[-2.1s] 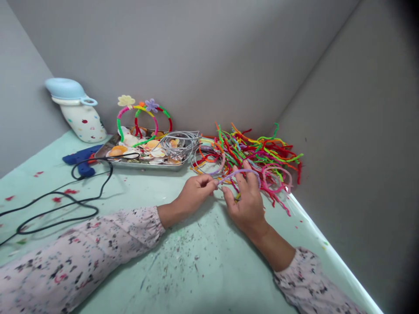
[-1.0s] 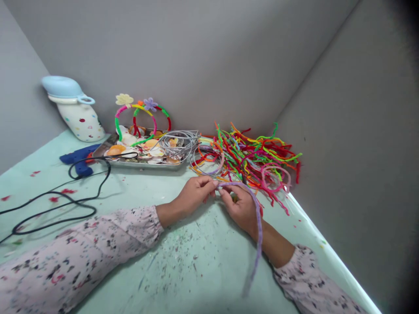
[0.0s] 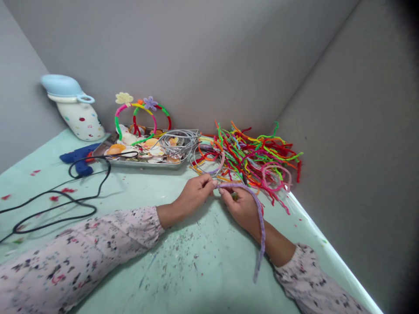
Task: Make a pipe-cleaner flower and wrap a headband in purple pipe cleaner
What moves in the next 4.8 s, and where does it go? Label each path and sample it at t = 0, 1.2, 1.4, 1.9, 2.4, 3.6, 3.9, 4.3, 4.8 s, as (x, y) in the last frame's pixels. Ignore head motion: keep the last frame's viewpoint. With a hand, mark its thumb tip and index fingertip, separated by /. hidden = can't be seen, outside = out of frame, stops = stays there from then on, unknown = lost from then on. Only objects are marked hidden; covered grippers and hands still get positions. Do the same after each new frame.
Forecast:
purple pipe cleaner: (261, 212) (243, 231) (242, 233) (237, 237) (227, 242) (225, 244) (213, 244) (211, 244) (214, 244)

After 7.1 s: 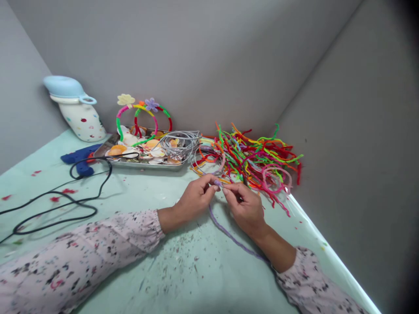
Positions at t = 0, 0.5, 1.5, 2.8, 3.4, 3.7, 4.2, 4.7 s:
purple pipe cleaner: (227, 234) (228, 230) (226, 229) (227, 234) (229, 234) (230, 232) (219, 185) (223, 178)
left hand: (217, 187)/(219, 188) (217, 186)/(221, 186) (219, 182)/(214, 194) (215, 179)/(210, 190) (217, 179)/(215, 195) (217, 180)/(211, 196) (217, 180)/(212, 194) (217, 180)/(213, 192)
right hand: (225, 191)/(222, 189) (226, 190)/(223, 189) (226, 190)/(224, 188) (225, 193)/(221, 191) (224, 193)/(220, 190) (224, 193)/(219, 191) (223, 193)/(219, 189) (222, 193)/(220, 180)

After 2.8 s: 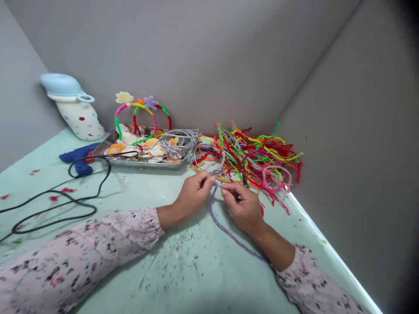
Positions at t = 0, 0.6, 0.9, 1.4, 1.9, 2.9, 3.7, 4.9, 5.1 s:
purple pipe cleaner: (227, 232) (229, 232) (230, 230) (219, 183) (223, 176) (246, 174) (261, 202) (258, 209) (268, 199)
right hand: (225, 191)/(221, 189) (224, 192)/(220, 188) (224, 192)/(219, 190) (222, 192)/(218, 187) (222, 191)/(219, 179) (225, 190)/(235, 166) (223, 190)/(221, 189) (223, 189)/(222, 192) (224, 189)/(222, 188)

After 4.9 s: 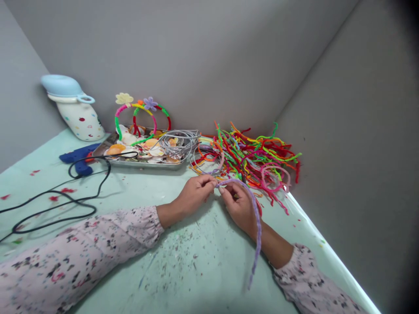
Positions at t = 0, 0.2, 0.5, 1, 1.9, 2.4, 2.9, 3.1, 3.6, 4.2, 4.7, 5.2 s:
purple pipe cleaner: (256, 209) (265, 199) (265, 198) (253, 208) (223, 240) (229, 239) (214, 247) (217, 242) (217, 245) (224, 232) stops
right hand: (222, 189)/(221, 192) (223, 189)/(221, 188) (222, 191)/(220, 189) (223, 190)/(218, 187) (223, 192)/(214, 187) (223, 191)/(215, 185) (223, 192)/(214, 188) (223, 189)/(221, 184) (223, 191)/(220, 189) stops

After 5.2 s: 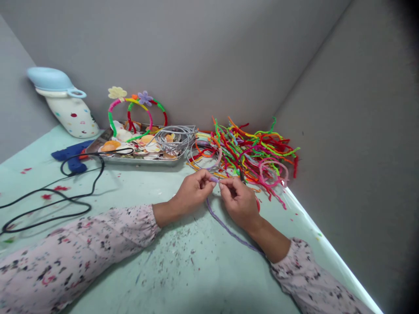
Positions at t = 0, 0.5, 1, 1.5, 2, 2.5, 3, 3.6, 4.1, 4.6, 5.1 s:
purple pipe cleaner: (224, 226) (225, 227) (227, 223) (236, 225) (252, 240) (250, 240) (249, 239) (248, 240) (226, 171) (234, 168) (242, 169)
right hand: (222, 187)/(220, 185) (223, 187)/(221, 185) (223, 187)/(221, 186) (223, 187)/(222, 187) (225, 185)/(223, 183) (221, 187)/(220, 185) (221, 189)/(217, 187) (219, 189)/(215, 187) (218, 188)/(214, 180) (217, 187)/(225, 164) (222, 184)/(231, 160)

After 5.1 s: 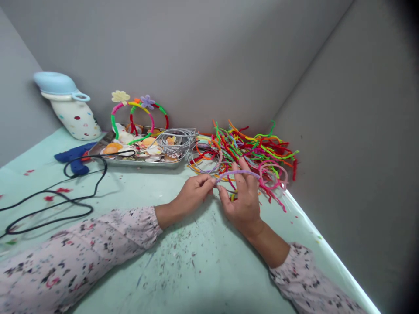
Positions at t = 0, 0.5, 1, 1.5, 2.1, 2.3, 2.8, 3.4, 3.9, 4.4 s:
purple pipe cleaner: (242, 172) (212, 193) (259, 190) (259, 199) (250, 203) (250, 205) (260, 203) (248, 207) (232, 223) (225, 227)
thin metal headband: (223, 188) (221, 184) (221, 188) (219, 187) (219, 188) (219, 186) (220, 185) (218, 185) (216, 183) (214, 181)
left hand: (215, 179)/(212, 193) (216, 180)/(212, 193) (215, 179)/(212, 192) (216, 181)/(212, 194) (217, 181)/(214, 194) (217, 182)/(214, 196) (219, 183)/(217, 195) (216, 181)/(214, 194) (215, 179)/(210, 193) (214, 177)/(204, 190)
right hand: (222, 187)/(232, 164) (230, 187)/(237, 166) (228, 180)/(230, 171) (222, 187)/(219, 185) (222, 187)/(219, 188) (222, 187)/(219, 189) (225, 185)/(221, 189) (221, 188)/(218, 188) (219, 189)/(216, 189) (219, 191)/(212, 188)

